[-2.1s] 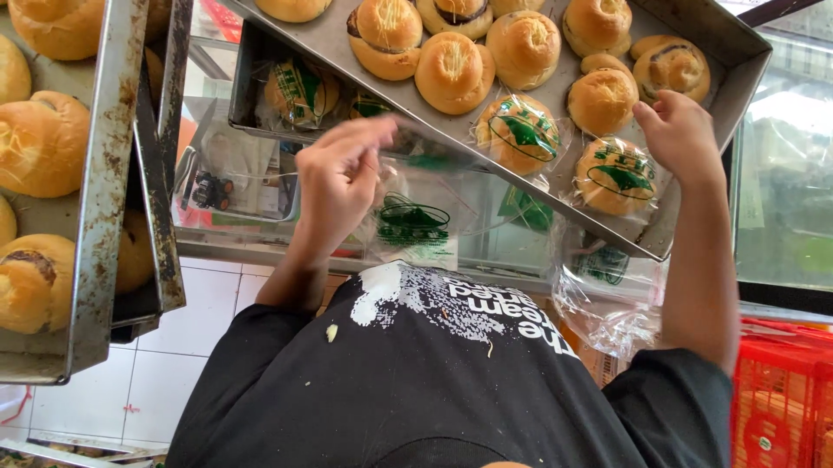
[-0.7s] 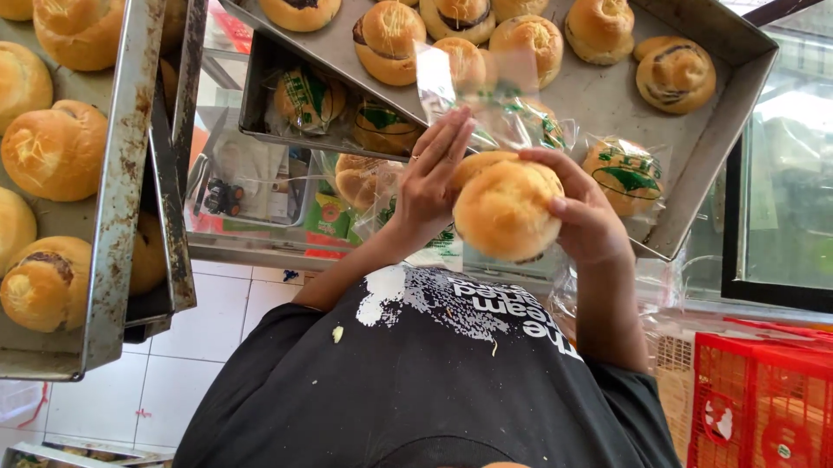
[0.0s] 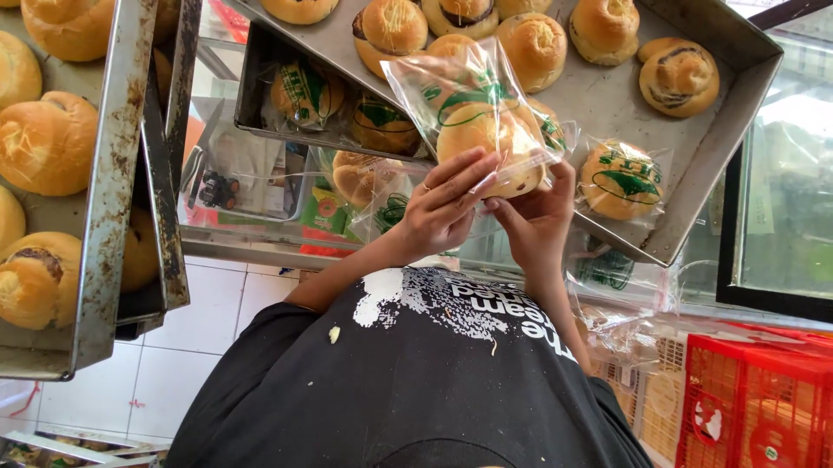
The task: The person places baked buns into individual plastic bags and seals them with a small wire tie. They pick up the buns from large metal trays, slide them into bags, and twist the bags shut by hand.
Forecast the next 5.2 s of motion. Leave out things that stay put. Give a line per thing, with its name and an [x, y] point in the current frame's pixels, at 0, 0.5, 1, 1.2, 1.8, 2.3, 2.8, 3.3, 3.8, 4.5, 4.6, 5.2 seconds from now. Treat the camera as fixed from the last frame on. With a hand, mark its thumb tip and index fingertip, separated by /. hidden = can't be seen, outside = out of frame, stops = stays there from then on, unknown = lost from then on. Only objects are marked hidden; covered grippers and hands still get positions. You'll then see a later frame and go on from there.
baked bun with chocolate filling: [491, 147] [503, 141] [503, 156] [498, 177] [498, 195] [501, 204] [504, 212] [502, 206] [497, 239] [494, 241] [474, 231] [466, 233]
clear plastic bag with green logo: [474, 117] [505, 135] [506, 154] [499, 179] [499, 195] [506, 199] [507, 206] [512, 194] [500, 234] [511, 232] [492, 227] [478, 228]
left hand: [478, 191]/[494, 174] [492, 205]/[526, 179] [453, 176]/[458, 103] [460, 185]/[470, 113] [475, 166]/[494, 155] [471, 155]/[485, 128] [484, 168]/[497, 165] [463, 146]/[480, 146] [495, 190]/[509, 162] [489, 199]/[509, 176] [466, 179]/[484, 160] [456, 167]/[468, 147]
right hand: [494, 197]/[541, 154] [502, 174]/[527, 174] [481, 199]/[566, 147] [499, 195]/[532, 155] [571, 192]/[539, 159] [572, 178]/[564, 178] [585, 186]/[582, 186] [599, 174]/[598, 181] [510, 179]/[524, 161] [653, 186]/[638, 189] [700, 193]/[684, 203] [524, 235]/[535, 197]

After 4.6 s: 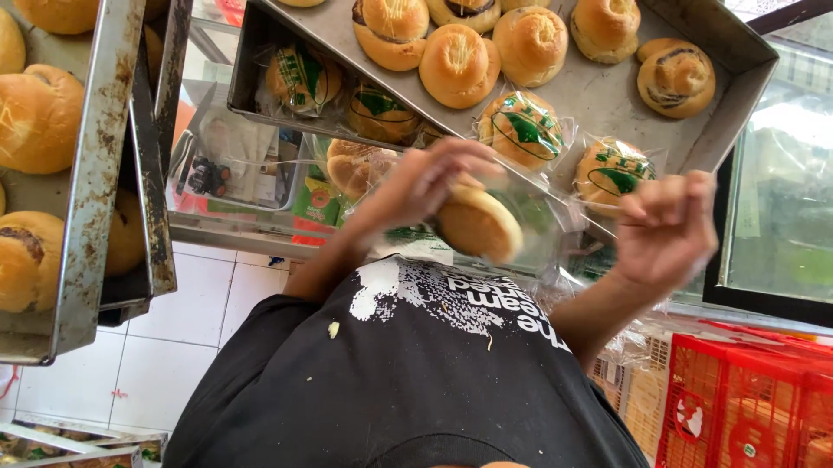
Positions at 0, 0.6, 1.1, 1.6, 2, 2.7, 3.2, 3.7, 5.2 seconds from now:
baked bun with chocolate filling: [478, 224] [470, 225] [486, 221] [498, 238] [491, 235] [650, 94] [614, 102] stops
clear plastic bag with green logo: [496, 220] [482, 221] [494, 219] [503, 231] [496, 229] [647, 94] [617, 102] stops
clear plastic bag with green logo: hidden hidden hidden hidden hidden [423, 221] [428, 209] [432, 173] [468, 226]
left hand: [472, 170]/[491, 152] [463, 157]/[477, 137] [464, 158]/[477, 144] [450, 170]/[439, 186] [446, 198]/[453, 200] [405, 241]/[422, 216] [413, 214]/[412, 211] [413, 181]/[414, 175] [446, 183]/[454, 179]
right hand: [706, 193]/[690, 203] [528, 229]/[541, 191] [560, 211]/[564, 188] [594, 213]/[583, 219] [556, 229]/[565, 200] [693, 132]/[686, 126] [661, 215]/[674, 193] [705, 351]/[740, 343] [530, 234]/[536, 211]

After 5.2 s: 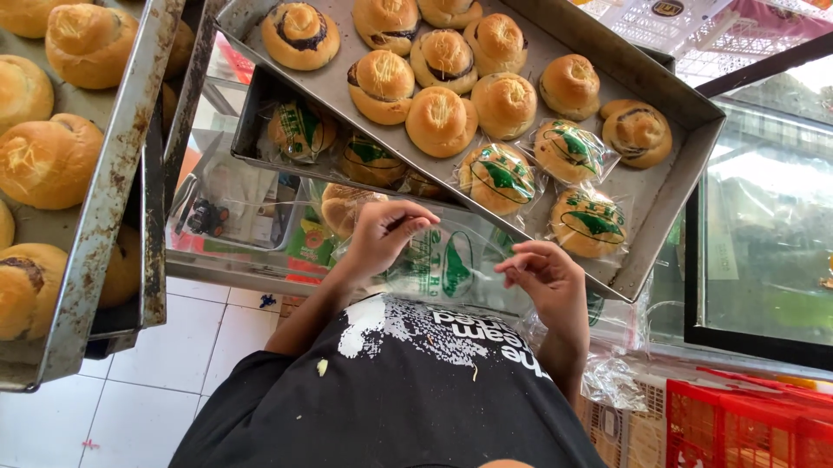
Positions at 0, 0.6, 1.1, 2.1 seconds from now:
clear plastic bag with green logo: [452, 264] [462, 269] [453, 259] [382, 214]
left hand: [429, 225]/[437, 221] [462, 264]/[475, 252] [422, 228]/[434, 222] [324, 244]/[343, 208]
right hand: [509, 270]/[514, 248] [479, 261]/[483, 253] [479, 280]/[482, 257] [667, 106]/[694, 123]

